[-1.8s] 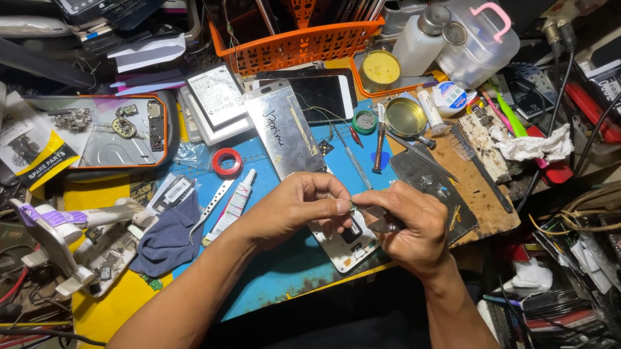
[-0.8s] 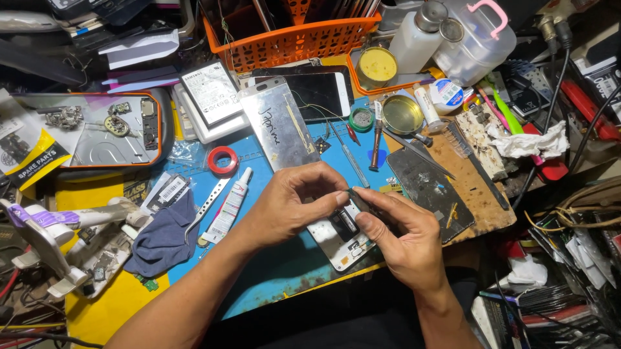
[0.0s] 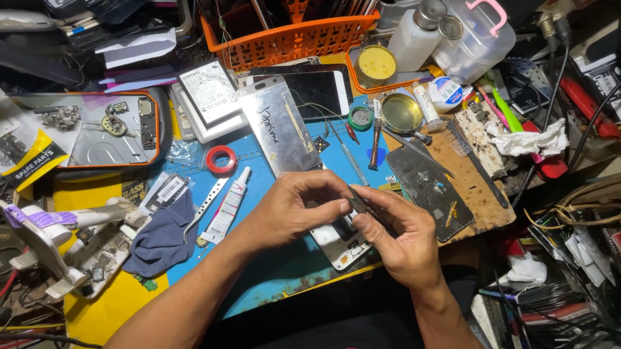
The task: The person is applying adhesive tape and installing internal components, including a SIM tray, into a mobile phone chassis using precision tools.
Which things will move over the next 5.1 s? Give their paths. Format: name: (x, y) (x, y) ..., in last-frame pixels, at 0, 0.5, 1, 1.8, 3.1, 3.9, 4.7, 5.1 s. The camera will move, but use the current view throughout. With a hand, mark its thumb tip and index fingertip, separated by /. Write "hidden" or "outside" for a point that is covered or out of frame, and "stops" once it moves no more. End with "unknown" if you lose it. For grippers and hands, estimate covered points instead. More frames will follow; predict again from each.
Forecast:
purple-handled thread snips: (374, 213) (372, 213) (380, 214) (381, 221) (383, 219) (382, 225) (377, 233) (388, 211)
small piece of dark green adhesive tape: (349, 202) (349, 202) (351, 199) (352, 202) (351, 201) (350, 210) (346, 215) (354, 202)
left hand: (351, 204)/(351, 205) (349, 205)/(352, 205) (349, 203)/(350, 202) (350, 205)/(349, 208) (349, 203)/(348, 206) (350, 214)/(349, 220) (349, 210)/(351, 221) (348, 208)/(352, 203)
right hand: (357, 220)/(357, 191) (353, 220)/(355, 193) (365, 216)/(366, 191) (361, 224)/(357, 201) (364, 226)/(363, 200) (352, 210)/(348, 206) (353, 213)/(351, 212) (362, 201)/(361, 201)

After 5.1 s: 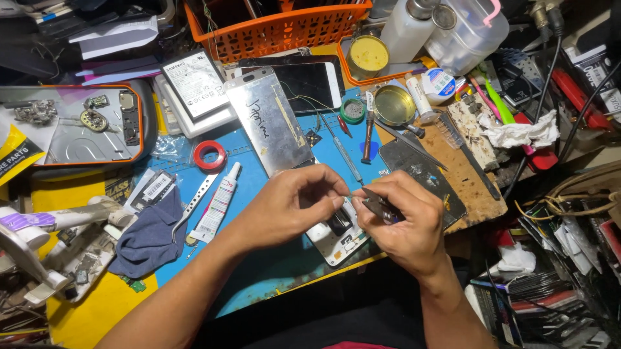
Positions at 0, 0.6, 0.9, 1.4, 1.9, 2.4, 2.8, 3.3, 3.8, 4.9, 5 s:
purple-handled thread snips: (381, 207) (385, 205) (379, 203) (361, 205) (362, 205) (362, 205) (365, 208) (369, 215) stops
small piece of dark green adhesive tape: (347, 198) (347, 201) (340, 184) (341, 192) (342, 197) (343, 198) (345, 195) (345, 194) (346, 196) (345, 203) (345, 203)
left hand: (341, 203)/(345, 198) (344, 204)/(345, 202) (336, 191)/(338, 189) (340, 193)/(343, 191) (343, 196)/(347, 194) (344, 198)/(349, 196) (342, 198)/(346, 196) (340, 198)/(345, 195) (340, 200)/(344, 198) (346, 206)/(348, 205) (347, 207)/(349, 206)
right hand: (355, 196)/(354, 197) (352, 201)/(352, 197) (363, 203)/(358, 176) (345, 209)/(346, 181) (345, 208)/(349, 177) (344, 210)/(350, 183) (350, 213)/(354, 183) (353, 216)/(354, 192) stops

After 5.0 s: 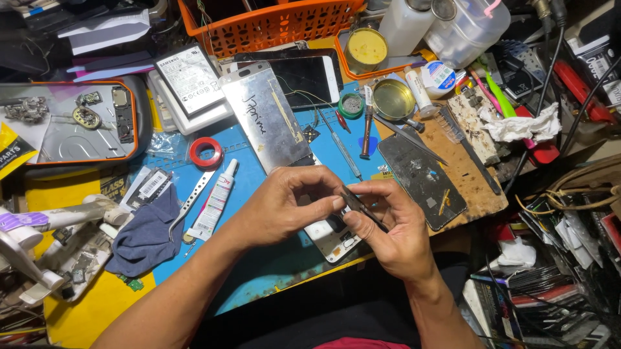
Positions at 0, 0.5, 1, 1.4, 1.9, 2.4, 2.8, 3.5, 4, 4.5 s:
purple-handled thread snips: (364, 209) (363, 212) (363, 214) (386, 191) (461, 165) (460, 181) (466, 173) stops
small piece of dark green adhesive tape: (343, 199) (342, 205) (347, 206) (343, 194) (328, 177) (329, 183) (323, 192) (323, 176) (318, 162) (284, 182)
left hand: (345, 203)/(347, 202) (345, 204)/(349, 202) (345, 207)/(349, 206) (340, 198)/(342, 197) (328, 180)/(325, 183) (326, 187)/(326, 192) (323, 198)/(327, 200) (320, 177)/(323, 180) (310, 165)/(314, 166) (238, 103)/(251, 113)
right hand: (347, 213)/(352, 186) (346, 217)/(356, 194) (348, 214)/(357, 196) (380, 199)/(386, 169) (447, 167)/(457, 141) (425, 169)/(426, 153) (329, 196)/(323, 187) (330, 178)/(327, 172) (324, 161)/(327, 159) (293, 185)/(294, 189)

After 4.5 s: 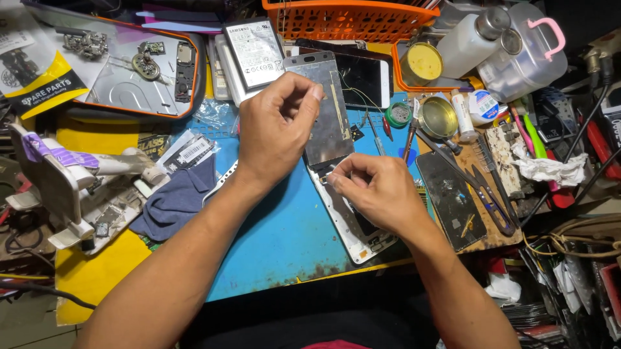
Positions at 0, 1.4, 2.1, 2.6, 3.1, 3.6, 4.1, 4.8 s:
metal tweezers: (442, 155) (442, 155) (442, 155) (442, 150) (443, 188) (432, 187) (408, 170) (409, 171)
small piece of dark green adhesive tape: (329, 174) (324, 177) (363, 165) (346, 162) (318, 169) (334, 175) (343, 172) (343, 173)
left hand: (315, 87)/(322, 100) (320, 95)/(327, 107) (357, 163)/(354, 171) (342, 159)/(340, 165) (311, 164)/(310, 176) (327, 172)/(325, 182) (336, 173)/(339, 179) (334, 171)/(338, 181)
right hand: (338, 180)/(337, 184) (332, 181)/(337, 184) (367, 169)/(365, 168) (462, 165)/(457, 156) (428, 194)/(425, 183) (420, 187)/(421, 178) (389, 174)/(402, 163) (386, 173)/(402, 166)

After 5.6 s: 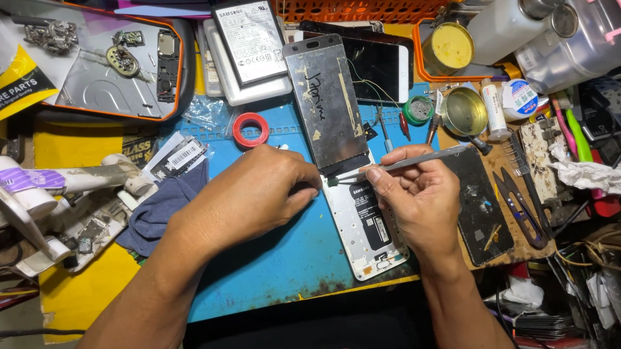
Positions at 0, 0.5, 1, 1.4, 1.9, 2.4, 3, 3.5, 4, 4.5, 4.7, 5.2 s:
left hand: (311, 192)/(311, 197) (309, 205)/(304, 208) (310, 206)/(303, 211) (311, 207)/(305, 211) (314, 207)/(305, 212) (322, 209)/(306, 213) (325, 210)/(303, 212) (325, 201)/(306, 206) (323, 206)/(306, 209) (323, 207)/(307, 210) (323, 207)/(308, 211) (325, 210)/(303, 213)

